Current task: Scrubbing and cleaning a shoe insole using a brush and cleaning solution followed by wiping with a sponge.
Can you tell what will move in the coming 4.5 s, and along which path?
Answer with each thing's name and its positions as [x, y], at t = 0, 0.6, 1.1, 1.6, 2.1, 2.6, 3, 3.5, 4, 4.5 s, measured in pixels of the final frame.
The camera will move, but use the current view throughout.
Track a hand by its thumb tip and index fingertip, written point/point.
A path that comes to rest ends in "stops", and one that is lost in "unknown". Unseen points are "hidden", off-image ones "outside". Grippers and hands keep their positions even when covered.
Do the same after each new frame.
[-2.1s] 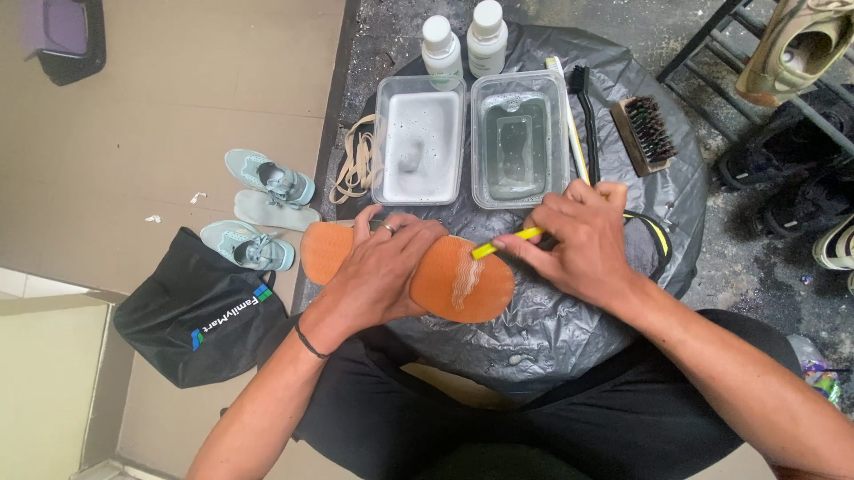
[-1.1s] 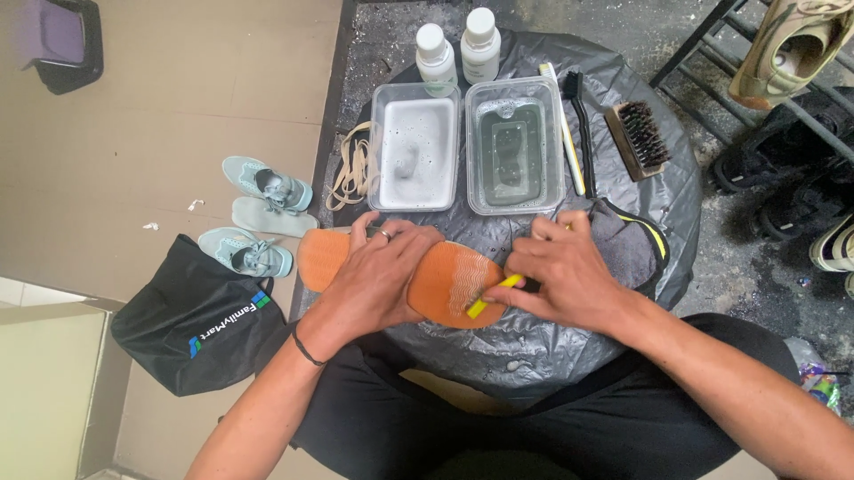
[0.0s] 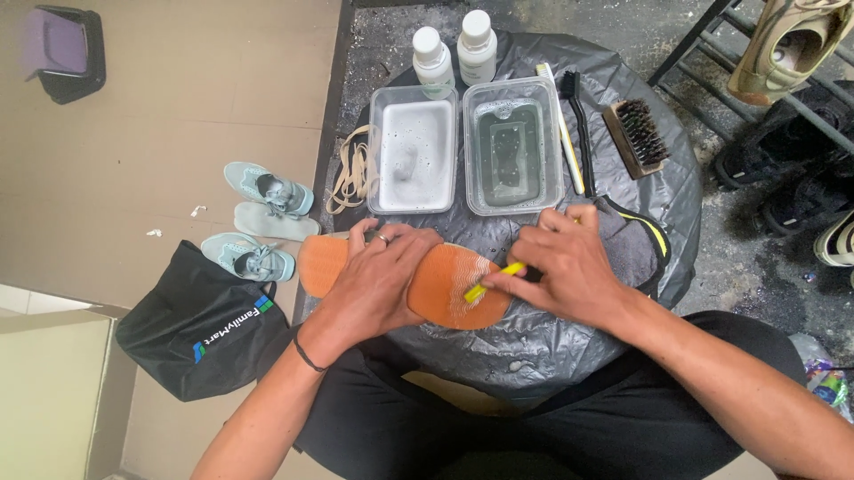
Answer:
yellow toothbrush: [504, 275] [493, 273] [486, 272] [495, 246] [503, 244] [513, 265] [522, 253] [524, 250] [520, 271] [515, 279]
right hand: [487, 273]/[523, 267] [474, 275]/[508, 272] [466, 274]/[502, 271] [476, 245]/[512, 247] [484, 247]/[524, 245] [496, 272]/[528, 263] [505, 260]/[539, 252] [508, 257]/[539, 246] [500, 283]/[528, 270] [497, 295]/[527, 277]

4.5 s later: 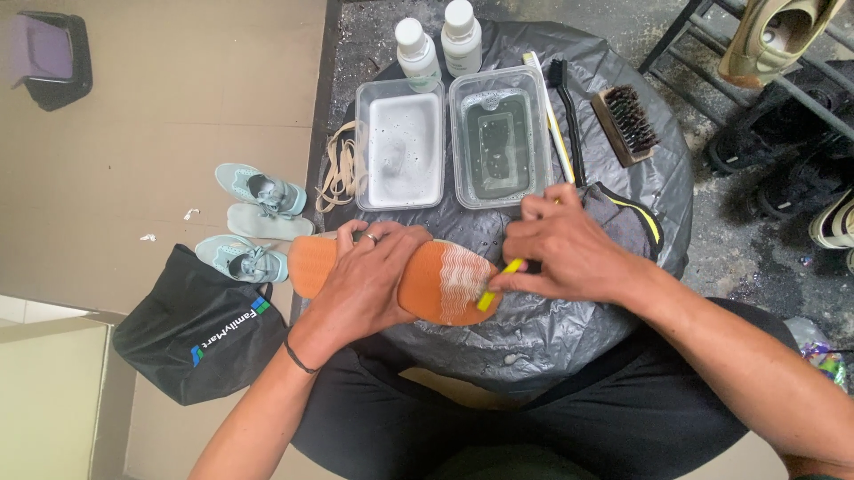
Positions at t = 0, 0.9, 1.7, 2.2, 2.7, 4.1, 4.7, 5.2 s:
yellow toothbrush: [507, 272] [507, 274] [509, 271] [509, 242] [501, 239] [473, 263] [473, 264] [477, 273]
right hand: [488, 288]/[519, 269] [488, 286]/[519, 272] [488, 286]/[519, 270] [493, 252]/[527, 241] [483, 245]/[520, 237] [457, 264]/[492, 260] [454, 268]/[490, 262] [456, 276]/[492, 272]

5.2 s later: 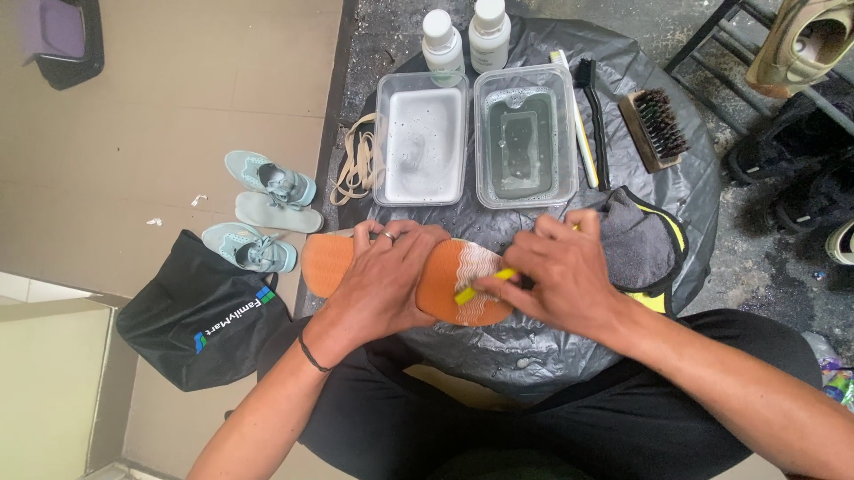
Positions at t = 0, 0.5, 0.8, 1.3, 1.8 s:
yellow toothbrush: [496, 277] [513, 251] [519, 256] [531, 245] [537, 260]
right hand: [475, 280]/[512, 277] [493, 253]/[532, 251] [500, 258]/[539, 254] [511, 249]/[549, 241] [518, 276]/[548, 261]

